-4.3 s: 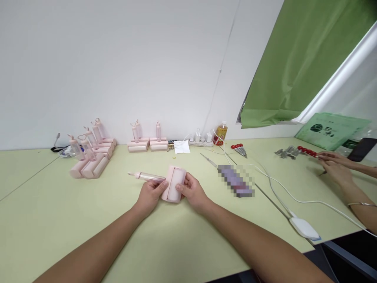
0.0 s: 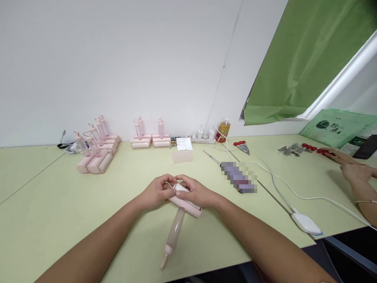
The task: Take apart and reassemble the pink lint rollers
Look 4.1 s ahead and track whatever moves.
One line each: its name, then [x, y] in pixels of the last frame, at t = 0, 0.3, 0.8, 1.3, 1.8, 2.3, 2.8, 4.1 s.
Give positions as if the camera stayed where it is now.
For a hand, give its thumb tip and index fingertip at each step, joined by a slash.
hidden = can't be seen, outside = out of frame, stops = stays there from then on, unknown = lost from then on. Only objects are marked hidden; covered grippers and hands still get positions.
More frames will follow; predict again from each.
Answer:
pink lint roller frame: [186, 206] [184, 206] [178, 203] [175, 199] [180, 201] [179, 198] stops
clear pink roller handle: [174, 233] [177, 234] [168, 229] [164, 225] [175, 227] [179, 225] stops
white adhesive roll: [183, 191] [182, 193] [180, 192] [178, 186] [188, 175] [184, 183] [184, 183] [181, 179]
left hand: [178, 191]/[177, 187] [176, 194]/[172, 188] [173, 191]/[168, 186] [176, 183]/[168, 182] [175, 184]/[171, 187] [175, 186]/[178, 179] [171, 188]/[177, 179] [172, 181]/[166, 189]
right hand: [176, 195]/[172, 183] [177, 200]/[171, 185] [173, 195]/[164, 181] [173, 188]/[167, 179] [186, 169]/[186, 161] [180, 182]/[178, 181] [185, 168]/[180, 173] [194, 182]/[186, 176]

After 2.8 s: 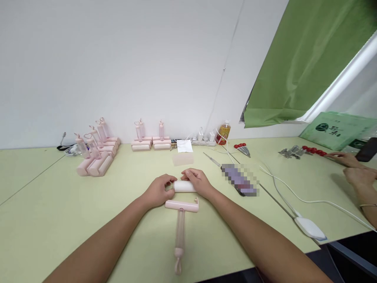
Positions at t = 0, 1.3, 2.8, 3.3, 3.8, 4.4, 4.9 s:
pink lint roller frame: [182, 206] [182, 206] [182, 206] [182, 206] [182, 206] [176, 197] [179, 191]
clear pink roller handle: [180, 233] [180, 233] [180, 233] [180, 233] [180, 233] [185, 218] [189, 212]
white adhesive roll: [185, 186] [182, 181] [202, 160] [198, 154] stops
round pink end cap: hidden [171, 181] [179, 181] [178, 182] [178, 182] [175, 178] hidden
round pink end cap: hidden [195, 181] [189, 172] stops
left hand: [172, 191]/[177, 182] [173, 184]/[166, 192] [179, 191]/[180, 191] [179, 190]/[175, 196] [179, 190]/[177, 197] [174, 186]/[180, 183] [173, 186]/[176, 181]
right hand: [185, 171]/[180, 176] [195, 185]/[187, 178] [209, 158]/[205, 158] [200, 149]/[202, 152] [200, 156]/[198, 156] [174, 180]/[178, 184] [183, 163]/[177, 158]

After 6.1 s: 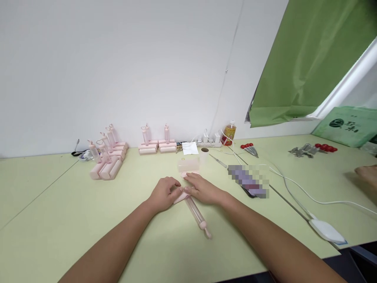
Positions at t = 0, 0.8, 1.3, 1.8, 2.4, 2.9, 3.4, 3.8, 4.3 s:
pink lint roller frame: [182, 196] [180, 187] [178, 194] [179, 192] [181, 196] [179, 195] [181, 196] [184, 193] [183, 187]
clear pink roller handle: [197, 215] [188, 184] [188, 194] [189, 192] [191, 194] [190, 191] [192, 191] [195, 190] [202, 170]
left hand: [183, 189]/[182, 189] [180, 183]/[181, 182] [183, 190]/[185, 187] [183, 189]/[185, 187] [186, 193]/[188, 193] [183, 191]/[186, 190] [185, 188]/[191, 190] [187, 192]/[188, 199] [178, 188]/[179, 192]
right hand: [184, 189]/[181, 180] [191, 195]/[183, 189] [187, 204]/[186, 201] [186, 203]/[186, 202] [188, 207]/[186, 206] [187, 201]/[191, 198] [187, 200]/[188, 198] [190, 198]/[190, 197] [197, 175]/[208, 178]

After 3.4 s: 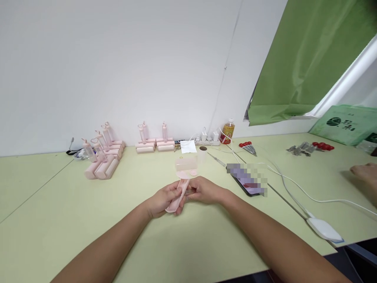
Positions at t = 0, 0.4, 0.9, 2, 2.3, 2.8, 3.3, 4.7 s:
pink lint roller frame: [178, 196] [181, 193] [181, 186] [185, 196] stops
clear pink roller handle: [190, 190] [193, 189] [200, 168] [181, 176] [180, 183] [184, 189] [185, 185] [190, 179]
left hand: [183, 187]/[188, 189] [184, 192]/[185, 198] [175, 187]/[177, 191] [172, 178]/[172, 174] [178, 187]/[181, 181] [180, 194]/[181, 192] [180, 190]/[179, 187] [181, 193]/[183, 186]
right hand: [184, 199]/[186, 197] [187, 197]/[188, 196] [195, 174]/[206, 176] [190, 172]/[191, 178] [183, 181]/[183, 180] [185, 187]/[185, 186] [189, 181]/[191, 182] [195, 168]/[195, 170]

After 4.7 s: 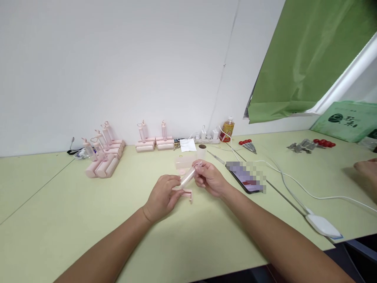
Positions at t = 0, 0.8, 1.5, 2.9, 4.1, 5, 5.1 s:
pink lint roller frame: [185, 194] [182, 195] [182, 186] [172, 163] [188, 170] stops
clear pink roller handle: [188, 177] [207, 165] stops
left hand: [180, 191]/[182, 184] [183, 200]/[178, 192] [175, 190]/[176, 190] [163, 166]/[165, 166] [176, 173]/[179, 170] [174, 171]/[176, 167] [171, 167]/[172, 163]
right hand: [194, 166]/[193, 168] [205, 159]/[208, 159] [203, 165]/[206, 167] [185, 188]/[179, 182] [185, 198]/[181, 190] [182, 190]/[180, 192] [182, 191]/[180, 194]

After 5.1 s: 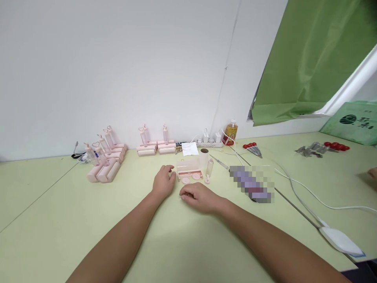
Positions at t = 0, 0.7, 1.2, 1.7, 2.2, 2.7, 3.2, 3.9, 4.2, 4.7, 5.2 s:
pink lint roller: [167, 145] [169, 144] [170, 145] [156, 182] [126, 168] [138, 174] [157, 184] [173, 211] [176, 219] [179, 215] [177, 213]
translucent roller cover: [167, 150] [170, 150] [173, 152] [167, 183] [155, 155] [164, 169] [158, 172] stops
white adhesive roll: hidden hidden hidden hidden [136, 166] [147, 176] [166, 185] [178, 202] [180, 207] [178, 204] [176, 200]
left hand: [173, 172]/[175, 168] [171, 136]/[162, 130] [166, 137]/[163, 141] [158, 182]/[160, 185] [127, 168]/[127, 170] [139, 172]/[141, 173] [158, 182]/[162, 180] [163, 194]/[164, 185] [168, 201]/[167, 197] [171, 203]/[163, 202] [168, 200]/[161, 200]
right hand: [185, 197]/[182, 200] [184, 201]/[183, 203] [181, 196]/[179, 193] [164, 191]/[166, 182] [155, 159]/[161, 159] [163, 175]/[163, 167] [160, 186]/[160, 181] [171, 206]/[171, 202] [174, 212]/[172, 208] [173, 209]/[171, 206] [171, 202]/[172, 201]

